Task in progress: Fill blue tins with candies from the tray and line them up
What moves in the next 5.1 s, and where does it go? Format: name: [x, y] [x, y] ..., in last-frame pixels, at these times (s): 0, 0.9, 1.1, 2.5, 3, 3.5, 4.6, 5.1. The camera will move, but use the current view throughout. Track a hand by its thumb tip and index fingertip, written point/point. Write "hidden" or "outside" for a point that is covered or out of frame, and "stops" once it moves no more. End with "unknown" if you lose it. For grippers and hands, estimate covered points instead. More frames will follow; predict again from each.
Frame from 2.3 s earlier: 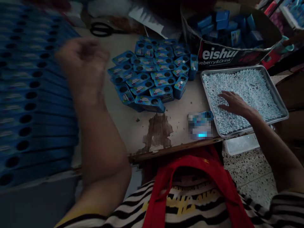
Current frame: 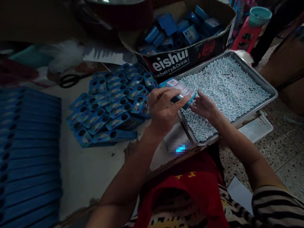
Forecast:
blue candy tin: [178, 92] [170, 130] [171, 130] [180, 124] [57, 202] [42, 218] hidden [33, 225]
blue candy tin: [114, 136] [114, 136] [114, 136] [114, 136] [114, 136] [116, 133] [170, 134] [170, 134]
left hand: [182, 98]/[187, 95] [173, 135]/[162, 128] [169, 139]/[153, 126] [185, 129]/[174, 115] [61, 206]/[51, 193] [53, 217]/[20, 212] unknown
right hand: [196, 88]/[191, 95] [193, 98]/[192, 94] [190, 98]/[192, 95] [197, 95]/[192, 93] unknown

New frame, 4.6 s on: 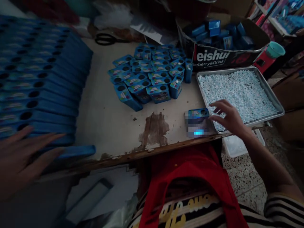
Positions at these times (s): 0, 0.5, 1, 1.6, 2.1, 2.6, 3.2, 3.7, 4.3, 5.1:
blue candy tin: [198, 116] [198, 116] [195, 115] [219, 86] [218, 86] [219, 88] [194, 111] [198, 116] stops
right hand: [210, 114]/[209, 109] [221, 109]/[219, 103] [219, 101]/[219, 100] [220, 90]/[214, 91] [219, 90]/[214, 90] [218, 88]/[213, 89] [215, 90]/[216, 89] [228, 95]/[228, 95] [231, 98]/[231, 97] [221, 105]/[220, 103]

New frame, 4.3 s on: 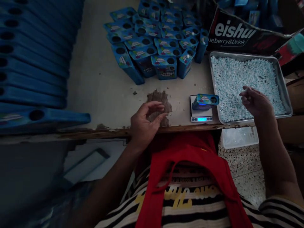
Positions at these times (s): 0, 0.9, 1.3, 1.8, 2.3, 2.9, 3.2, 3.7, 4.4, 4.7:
blue candy tin: [206, 101] [205, 101] [229, 86] [211, 84] [206, 102] [206, 102] [206, 102] [206, 103] [57, 73] [55, 97]
blue candy tin: [186, 63] [186, 63] [186, 63] [186, 63] [186, 63] [186, 63] [186, 63] [186, 63] [189, 64] [191, 67]
left hand: [166, 113]/[160, 105] [200, 108]/[195, 94] [219, 84]/[229, 85] [208, 93]/[200, 81] [189, 110]/[183, 94] [174, 107]/[168, 93] [175, 106]/[171, 94] [208, 109]/[209, 94] [69, 72]/[68, 58] [69, 92]/[74, 81]
right hand: [244, 89]/[244, 88] [233, 95]/[232, 93] [234, 80]/[228, 86] [229, 93]/[230, 86] [229, 80]/[226, 87] [223, 86]/[224, 88] [217, 88]/[220, 91] [222, 90]/[220, 89] [196, 64]/[193, 60] [200, 65]/[203, 67]

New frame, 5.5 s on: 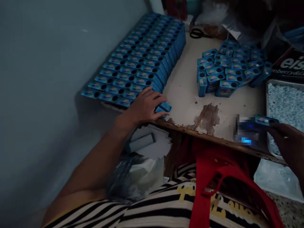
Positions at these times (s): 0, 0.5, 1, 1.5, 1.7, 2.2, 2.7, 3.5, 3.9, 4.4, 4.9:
blue candy tin: [263, 122] [262, 125] [262, 125] [262, 125] [265, 124] outside [302, 112] [254, 125] stops
left hand: [168, 111]/[167, 101] [179, 111]/[187, 96] [216, 122]/[217, 120] [240, 129]/[243, 114] [254, 126]/[255, 118] [297, 110]/[303, 114] [295, 109]/[293, 112] [249, 132]/[241, 115] [221, 120]/[217, 109] [230, 123]/[228, 113] [247, 129]/[245, 117]
right hand: [270, 129]/[266, 128] [285, 129]/[283, 127] [281, 132]/[279, 126] [288, 133]/[287, 131] [289, 126]/[290, 125] [301, 117]/[294, 118] [293, 115]/[290, 115] [286, 119]/[286, 119] [298, 118]/[303, 122] [287, 121]/[292, 123] [283, 122]/[286, 118]

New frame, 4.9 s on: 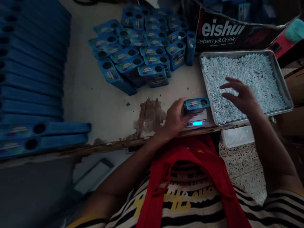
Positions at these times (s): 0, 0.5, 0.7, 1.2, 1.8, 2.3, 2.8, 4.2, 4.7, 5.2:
blue candy tin: [197, 105] [216, 90] [207, 86] [197, 105] [198, 105] [198, 105] [207, 104] hidden [66, 113] [66, 113]
blue candy tin: [153, 75] [153, 75] [153, 75] [153, 75] [153, 75] [153, 75] [153, 75] [197, 105] stops
left hand: [195, 112]/[188, 100] [210, 89]/[215, 86] [206, 92]/[199, 82] [196, 113]/[185, 97] [162, 110]/[151, 99] [173, 111]/[166, 99] [201, 109]/[207, 99] unknown
right hand: [219, 94]/[221, 89] [230, 78]/[222, 89] [224, 86]/[222, 89] [219, 88]/[220, 88] [212, 90]/[217, 87] [227, 86]/[230, 82] [220, 82]/[217, 78] [202, 107]/[202, 109] [227, 105]/[228, 96] [226, 98]/[231, 97]

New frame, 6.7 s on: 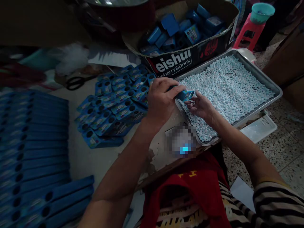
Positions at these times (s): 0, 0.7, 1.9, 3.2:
blue candy tin: [184, 95] [166, 102] [181, 124] [187, 122]
left hand: [177, 89]/[185, 88] [168, 108]/[157, 100] [131, 160]/[106, 152] [185, 131]/[183, 119]
right hand: [196, 91]/[190, 96] [192, 96]/[189, 94] [199, 104]/[204, 103] [192, 106]/[192, 101]

